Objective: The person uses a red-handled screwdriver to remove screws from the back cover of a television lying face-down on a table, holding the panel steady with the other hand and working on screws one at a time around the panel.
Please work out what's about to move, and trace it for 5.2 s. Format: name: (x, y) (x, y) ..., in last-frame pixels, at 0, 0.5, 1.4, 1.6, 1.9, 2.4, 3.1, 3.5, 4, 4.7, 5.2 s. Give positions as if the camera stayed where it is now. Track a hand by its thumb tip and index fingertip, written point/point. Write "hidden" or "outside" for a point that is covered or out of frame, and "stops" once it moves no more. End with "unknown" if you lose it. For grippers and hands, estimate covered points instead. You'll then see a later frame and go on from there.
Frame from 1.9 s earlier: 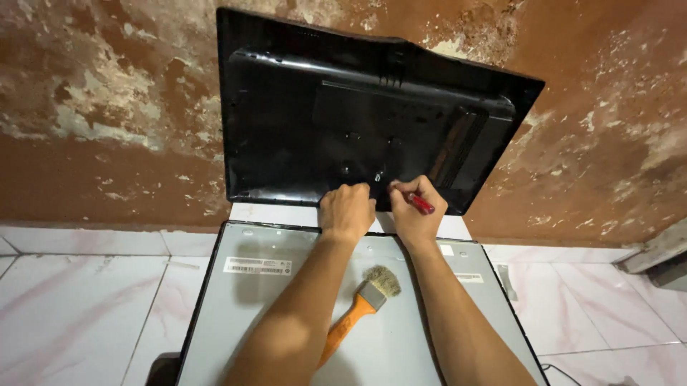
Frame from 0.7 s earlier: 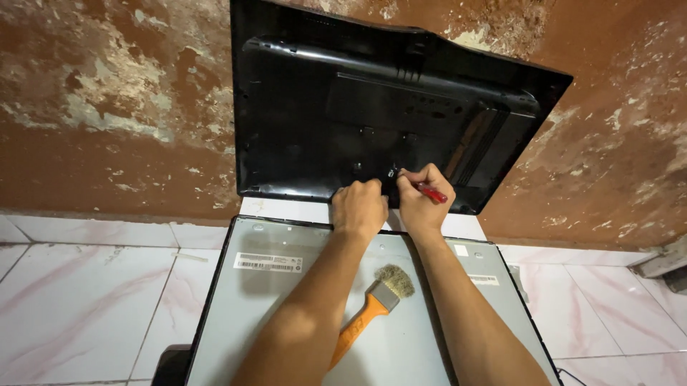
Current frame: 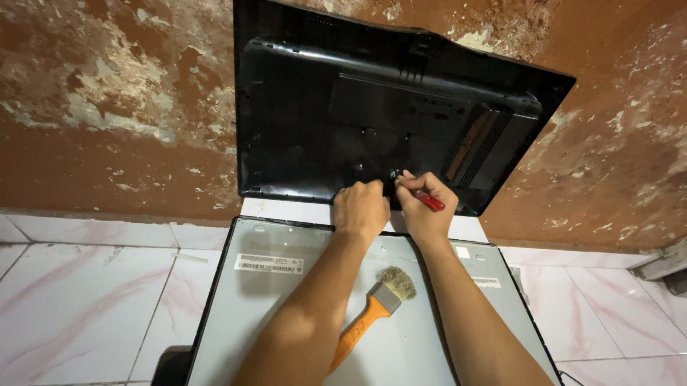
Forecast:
red-handled screwdriver: (421, 196) (414, 194) (440, 189) (440, 187) (440, 184) (437, 181) (431, 185) (435, 189) (428, 190) (406, 185) (418, 176)
left hand: (379, 200)/(377, 195) (370, 198)/(379, 192) (389, 200)/(387, 184) (391, 203)/(392, 186) (392, 207)/(390, 182) (390, 203)/(386, 180) (389, 200)/(387, 176) (390, 200)/(388, 180) (384, 206)/(375, 217) (371, 197)/(365, 214) (349, 177)/(342, 191)
right hand: (397, 188)/(399, 186) (397, 188)/(399, 190) (413, 177)/(421, 178) (412, 175)/(420, 177) (415, 172)/(422, 175) (413, 173)/(420, 173) (412, 176)/(416, 174) (426, 180)/(421, 178) (416, 186)/(409, 188) (396, 179)/(389, 181) (406, 176)/(399, 181)

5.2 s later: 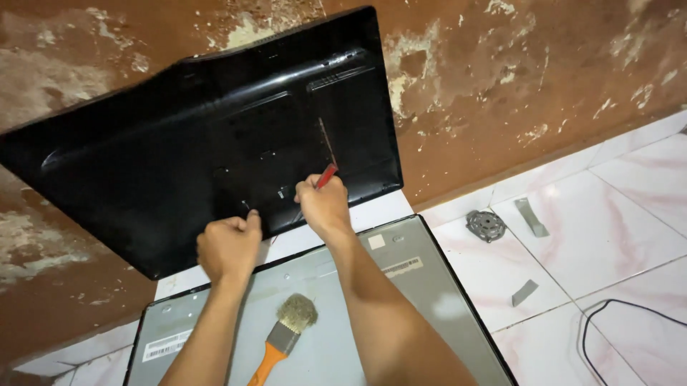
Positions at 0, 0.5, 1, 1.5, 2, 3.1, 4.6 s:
red-handled screwdriver: (316, 188) (315, 188) (312, 188) (313, 191) (322, 195) (303, 203) (319, 200)
left hand: (254, 221)/(255, 236) (245, 215)/(246, 228) (245, 213)/(243, 228) (247, 217)/(246, 232) (274, 218)/(268, 207) (278, 220)/(275, 205) (283, 224)/(288, 212)
right hand: (301, 195)/(298, 202) (302, 195)/(300, 204) (301, 195)/(299, 203) (297, 199)/(297, 206) (306, 197)/(301, 191) (289, 206)/(292, 202) (302, 205)/(307, 202)

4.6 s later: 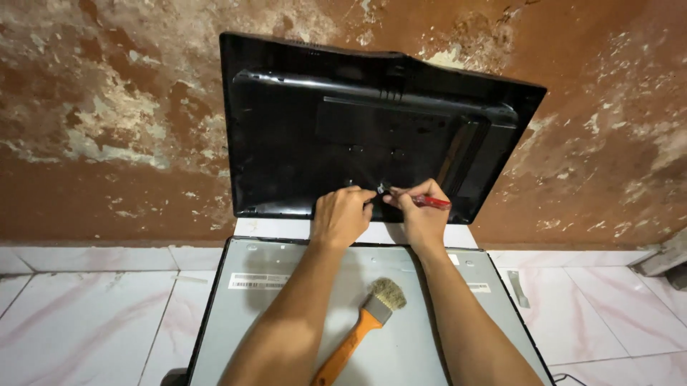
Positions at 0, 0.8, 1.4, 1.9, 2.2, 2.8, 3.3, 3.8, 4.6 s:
red-handled screwdriver: (420, 199) (419, 200) (434, 199) (429, 192) stops
left hand: (367, 207)/(373, 198) (367, 203)/(375, 194) (361, 225)/(364, 218) (377, 188)/(377, 180) (381, 186)/(382, 179) (377, 190)/(384, 183) (375, 189)/(378, 185) (372, 188)/(374, 187) (370, 185)/(372, 184)
right hand: (401, 198)/(408, 198) (400, 197)/(409, 198) (419, 194)/(418, 190) stops

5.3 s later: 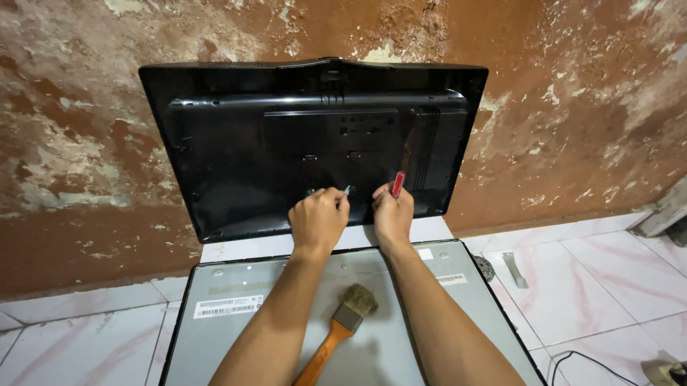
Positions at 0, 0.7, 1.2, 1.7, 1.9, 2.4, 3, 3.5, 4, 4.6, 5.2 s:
red-handled screwdriver: (396, 192) (394, 192) (390, 194) (385, 197) (386, 197) (388, 196) (386, 193) (352, 195) (359, 193) (378, 192) (365, 198)
left hand: (338, 201)/(339, 199) (342, 195)/(345, 191) (345, 200)/(349, 188) (345, 200)/(332, 193) (347, 200)/(335, 195) (345, 198)/(335, 195) (338, 193)/(333, 195) (326, 171)/(335, 182) (271, 189)/(173, 176) (264, 197)/(169, 186) (260, 198)/(166, 189)
right hand: (380, 197)/(372, 196) (379, 197)/(371, 196) (377, 193)/(362, 191) (369, 202)/(355, 194) (368, 202)/(356, 193) (374, 203)/(358, 190) (373, 195)/(361, 187) (350, 195)/(351, 205) (357, 199)/(360, 195) (364, 183)/(361, 190) (370, 175)/(352, 161)

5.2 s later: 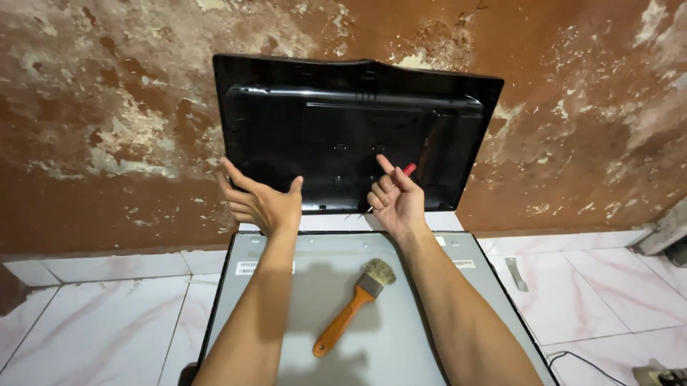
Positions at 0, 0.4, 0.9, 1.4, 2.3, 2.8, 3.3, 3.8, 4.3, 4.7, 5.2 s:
red-handled screwdriver: (391, 188) (391, 189) (404, 185) (426, 155) (424, 163) (425, 162) (425, 159) (422, 169) (415, 169) (420, 177) (419, 174)
small silver metal nut: (378, 148) (378, 148) (378, 148) (378, 148) (378, 148) (378, 148) (378, 148) (378, 148) (378, 148) (378, 148) (353, 215)
left hand: (297, 180)/(221, 162) (298, 178)/(221, 161) (295, 179)/(222, 161) (297, 180)/(223, 162) (297, 181)/(226, 162) (297, 181)/(226, 163) (294, 183)/(224, 166) (297, 185)/(226, 167) (299, 180)/(240, 149) (344, 229)/(348, 224) (354, 224)/(360, 216)
right hand: (398, 166)/(382, 154) (400, 169)/(381, 154) (416, 168)/(389, 166) (432, 139)/(410, 144) (394, 151)/(402, 151) (394, 152)/(403, 153) (394, 153)/(400, 153) (392, 158)/(399, 161) (389, 166)/(392, 160) (405, 167)/(399, 165) (405, 167)/(399, 164)

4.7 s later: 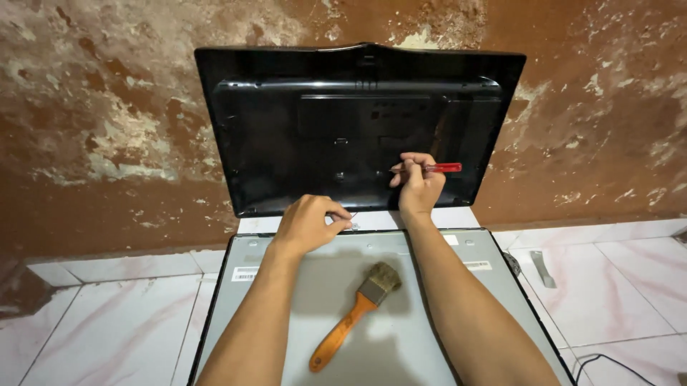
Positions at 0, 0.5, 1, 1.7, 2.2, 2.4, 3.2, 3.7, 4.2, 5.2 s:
red-handled screwdriver: (426, 168) (425, 166) (412, 162) (405, 169) (401, 171) (401, 171) (402, 167) (408, 166) stops
small silver metal nut: (353, 225) (359, 211) (377, 148) (379, 152) (380, 153) (379, 152) (384, 149) stops
left hand: (343, 227)/(348, 222) (354, 221)/(361, 213) (374, 157)/(374, 144) (374, 159)/(380, 147) (374, 159)/(380, 149) (375, 159)/(379, 146) (377, 161)/(379, 149) stops
right hand: (410, 158)/(403, 156) (410, 159)/(403, 155) (398, 165)/(386, 157) (383, 157)/(380, 155) (383, 159)/(383, 153) (381, 159)/(380, 152) (382, 155)/(387, 151) (387, 153)/(390, 147) stops

